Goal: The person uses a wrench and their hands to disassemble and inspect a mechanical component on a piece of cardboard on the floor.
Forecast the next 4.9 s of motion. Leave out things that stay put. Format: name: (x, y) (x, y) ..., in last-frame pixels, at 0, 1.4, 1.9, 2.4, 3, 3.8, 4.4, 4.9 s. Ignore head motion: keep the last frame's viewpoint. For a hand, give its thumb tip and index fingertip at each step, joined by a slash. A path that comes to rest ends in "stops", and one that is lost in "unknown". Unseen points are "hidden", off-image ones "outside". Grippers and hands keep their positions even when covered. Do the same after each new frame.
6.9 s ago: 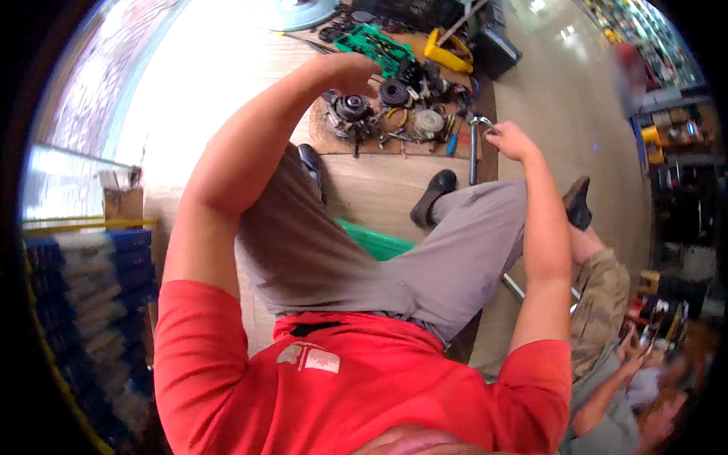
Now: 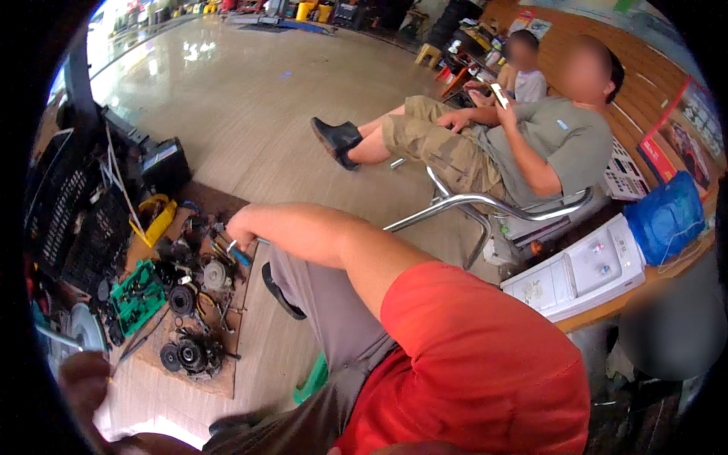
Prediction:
small silver wrench: (232, 245) (227, 256) (233, 249) (165, 261) (176, 312) (165, 321) hidden hidden
right hand: (246, 252)/(249, 242) (237, 262)/(241, 250) (242, 255)/(249, 240) (175, 274)/(184, 264) (181, 315)/(180, 307) (169, 315)/(163, 316) (169, 328)/(163, 325) (173, 340)/(155, 333)

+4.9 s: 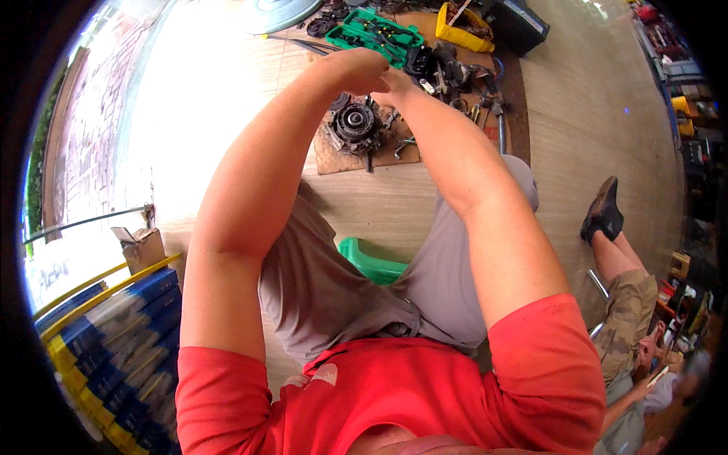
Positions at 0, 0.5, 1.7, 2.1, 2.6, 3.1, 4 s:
left hand: (382, 91)/(382, 72) (371, 87)/(375, 78) (376, 76)/(375, 64) (383, 71)/(384, 58) (374, 80)/(378, 62) (392, 86)/(387, 81) (389, 86)/(381, 80)
right hand: (363, 95)/(360, 72) (355, 89)/(353, 71) (360, 78)/(361, 74) (362, 79)/(360, 69) (369, 81)/(365, 73) unknown

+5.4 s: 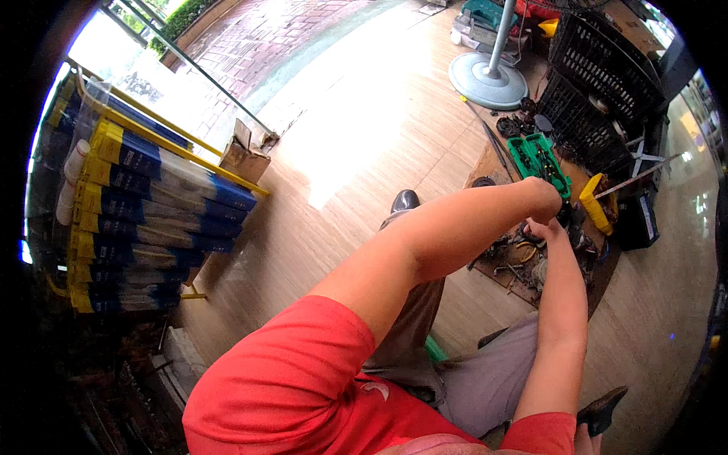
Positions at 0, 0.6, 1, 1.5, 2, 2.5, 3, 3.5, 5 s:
left hand: (541, 223)/(540, 215) (538, 222)/(538, 215) (539, 223)/(534, 212) (538, 221)/(535, 211) (539, 224)/(538, 216) (524, 205)/(524, 194) (544, 219)/(539, 214) (539, 223)/(539, 217) (536, 220)/(532, 211)

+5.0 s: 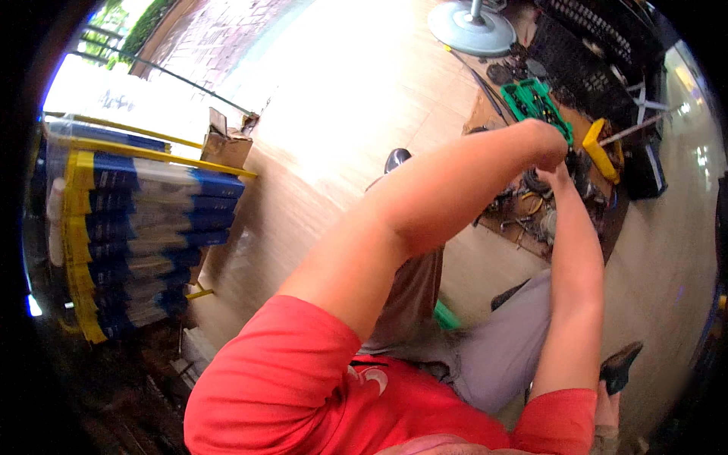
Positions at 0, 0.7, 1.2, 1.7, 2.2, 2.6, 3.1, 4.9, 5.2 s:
small silver wrench: hidden (525, 165) (536, 144) (536, 148) (524, 165) (523, 165) (521, 164) (532, 159) (525, 164)
left hand: (547, 171)/(542, 161) (545, 164)/(553, 148) (543, 160)/(550, 148) (544, 167)/(553, 154) (543, 159)/(551, 147) (544, 158)/(551, 145) (539, 158)/(548, 146) (548, 162)/(544, 153) (549, 164)/(543, 154)
right hand: (533, 159)/(536, 148) (531, 141)/(532, 134) (533, 154)/(535, 148) (540, 151)/(539, 146) (524, 139)/(522, 136) (529, 163)/(529, 152) (527, 150)/(532, 155) (533, 168)/(532, 165) (527, 161)/(532, 162)

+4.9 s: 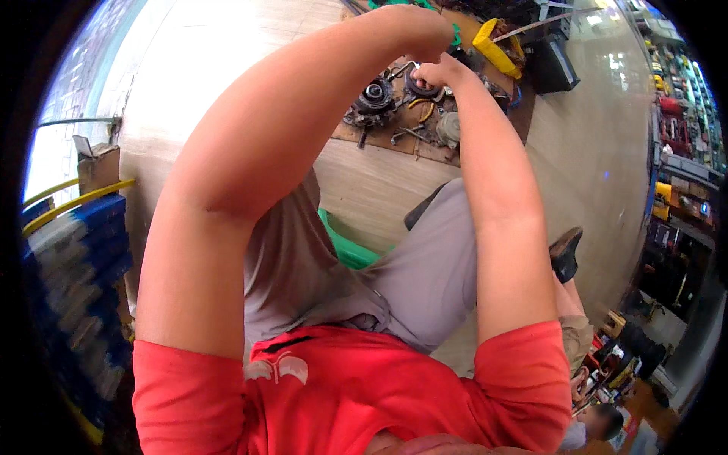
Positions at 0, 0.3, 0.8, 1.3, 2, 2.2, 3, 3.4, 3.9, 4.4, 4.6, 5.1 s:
small silver wrench: (409, 65) (401, 71) (404, 71) (409, 47) (409, 42) (411, 43) (398, 74) (416, 50) (399, 75) stops
left hand: (427, 61)/(421, 53) (430, 63)/(420, 54) (427, 58)/(428, 48) (424, 59)/(433, 45) (421, 58)/(431, 43) (419, 61)/(428, 43) (422, 58)/(432, 42) (425, 57)/(430, 45) (425, 59)/(436, 45) (409, 64)/(404, 52) (429, 61)/(419, 49) (419, 61)/(411, 53)
right hand: (412, 73)/(411, 71) (404, 67)/(410, 67) (407, 59)/(416, 56) (409, 55)/(412, 52) (403, 52)/(405, 54) (394, 75)/(401, 68) (413, 66)/(406, 53) (405, 64)/(413, 54) (413, 64)/(411, 58) (406, 76)/(406, 68) (404, 72)/(411, 70) (403, 67)/(406, 48)

